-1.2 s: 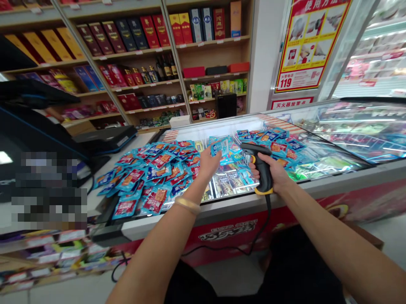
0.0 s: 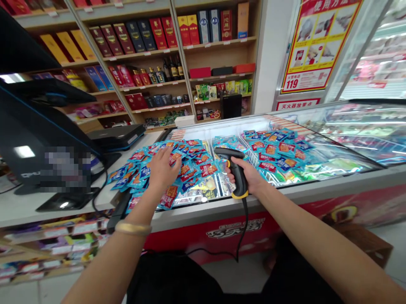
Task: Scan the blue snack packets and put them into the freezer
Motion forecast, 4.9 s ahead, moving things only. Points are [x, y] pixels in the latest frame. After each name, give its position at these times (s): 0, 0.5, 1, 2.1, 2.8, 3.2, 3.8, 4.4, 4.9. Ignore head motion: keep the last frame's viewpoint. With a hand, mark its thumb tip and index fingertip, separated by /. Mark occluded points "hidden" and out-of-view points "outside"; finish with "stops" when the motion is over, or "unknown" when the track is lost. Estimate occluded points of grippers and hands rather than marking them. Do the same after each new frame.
black and yellow barcode scanner: [237, 170] [294, 161] [294, 162] [264, 174] [262, 178] [261, 172] [209, 168] [263, 159] [291, 160]
blue snack packet: hidden [268, 148] [267, 146] [225, 160] [224, 161] [202, 152] hidden hidden hidden
left hand: [180, 158]/[177, 149] [268, 161]/[265, 147] [268, 153]/[264, 139] [219, 152]/[231, 157] [217, 153]/[227, 155] [204, 147]/[205, 146] [176, 161]/[165, 153] [231, 152]/[224, 138] [273, 159]/[264, 149]
right hand: [229, 158]/[228, 165] [290, 150]/[286, 155] [291, 149]/[286, 154] [253, 162]/[253, 169] [248, 167]/[250, 172] [250, 160]/[249, 167] [201, 156]/[201, 162] [255, 148]/[254, 154] [286, 148]/[284, 153]

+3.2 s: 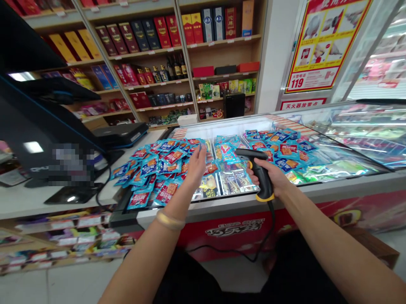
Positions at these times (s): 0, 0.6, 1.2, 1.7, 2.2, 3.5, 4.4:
black and yellow barcode scanner: [261, 172] [209, 167] [263, 159] [292, 161] [290, 159] [261, 170] [195, 167]
blue snack packet: hidden hidden hidden [262, 147] hidden [230, 153] hidden
left hand: [204, 146]/[206, 145] [177, 160]/[166, 151] [231, 152]/[225, 137] [274, 159]/[265, 149] unknown
right hand: [250, 160]/[249, 166] [201, 155]/[201, 161] [255, 148]/[254, 154] [287, 148]/[285, 154] [284, 147]/[282, 153] [253, 157]/[251, 163] [188, 156]/[189, 164]

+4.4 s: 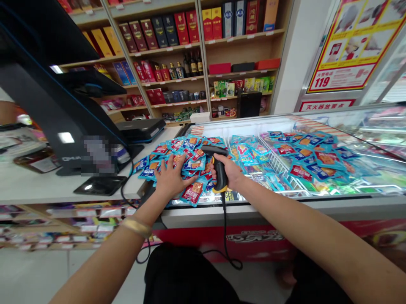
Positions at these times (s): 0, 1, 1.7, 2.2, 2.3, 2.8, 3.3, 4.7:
black and yellow barcode scanner: [219, 166] [264, 158] [326, 163] [319, 170] [316, 171] [316, 174] [314, 171] [330, 165]
blue snack packet: hidden hidden [292, 170] [263, 154] [258, 151] [264, 152] [267, 152] hidden
left hand: [196, 176]/[184, 155] [221, 158]/[211, 137] [296, 178]/[296, 167] unknown
right hand: [212, 154]/[213, 162] [258, 145]/[257, 153] [322, 149]/[316, 155] [311, 155]/[308, 161] [309, 156]/[306, 162] [307, 158]/[303, 164] [304, 157]/[300, 163] [325, 151]/[320, 156]

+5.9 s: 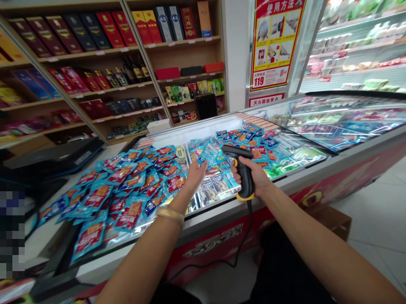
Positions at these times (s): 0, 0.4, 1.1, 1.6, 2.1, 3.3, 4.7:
black and yellow barcode scanner: [244, 171] [245, 171] [202, 165] [187, 177] [224, 166] [253, 162] [231, 174]
blue snack packet: [208, 155] [211, 157] [138, 155] [119, 175] hidden hidden hidden
blue snack packet: hidden hidden hidden hidden hidden [211, 154] [204, 159]
left hand: [211, 159]/[209, 165] [215, 161]/[207, 166] [136, 159]/[139, 148] [122, 176]/[121, 166] [182, 168]/[184, 151] [209, 154]/[207, 159] [208, 164]/[202, 171]
right hand: [237, 157]/[235, 163] [236, 158]/[235, 164] [195, 153]/[195, 161] [178, 165]/[179, 172] [217, 154]/[217, 160] [247, 149]/[247, 155] [225, 161]/[225, 169]

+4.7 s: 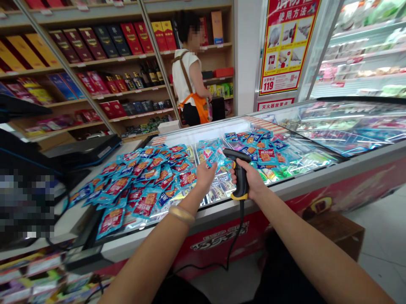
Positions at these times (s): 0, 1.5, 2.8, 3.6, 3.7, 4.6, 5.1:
black and yellow barcode scanner: [240, 172] [217, 165] [276, 156] [267, 159] [257, 161] [225, 185] [226, 181]
blue snack packet: hidden hidden [253, 166] [212, 159] [205, 163] [193, 166] [188, 161]
left hand: [217, 162]/[212, 169] [178, 159]/[176, 147] [262, 178]/[262, 165] [213, 161]/[216, 155] [204, 161]/[205, 156] [191, 164]/[191, 161] [183, 161]/[185, 156]
right hand: [234, 159]/[234, 167] [212, 153]/[211, 160] [273, 145]/[270, 150] [265, 147]/[262, 154] [254, 150]/[251, 156] [214, 173]/[216, 181] [216, 168]/[216, 174]

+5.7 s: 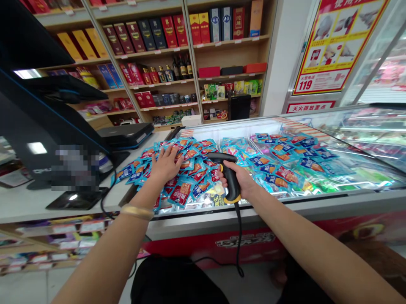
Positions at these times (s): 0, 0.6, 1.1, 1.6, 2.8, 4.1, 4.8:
black and yellow barcode scanner: [229, 175] [289, 167] [290, 171] [291, 173] [286, 171] [291, 166] [276, 147]
blue snack packet: hidden hidden [255, 157] hidden [239, 142] hidden hidden
left hand: [182, 157]/[178, 148] [256, 161]/[253, 148] [253, 162]/[252, 159] unknown
right hand: [221, 162]/[221, 169] [282, 153]/[279, 159] [283, 158]/[283, 165] [283, 157]/[282, 166] [279, 157]/[276, 163] [286, 152]/[283, 158] [271, 137]/[270, 142]

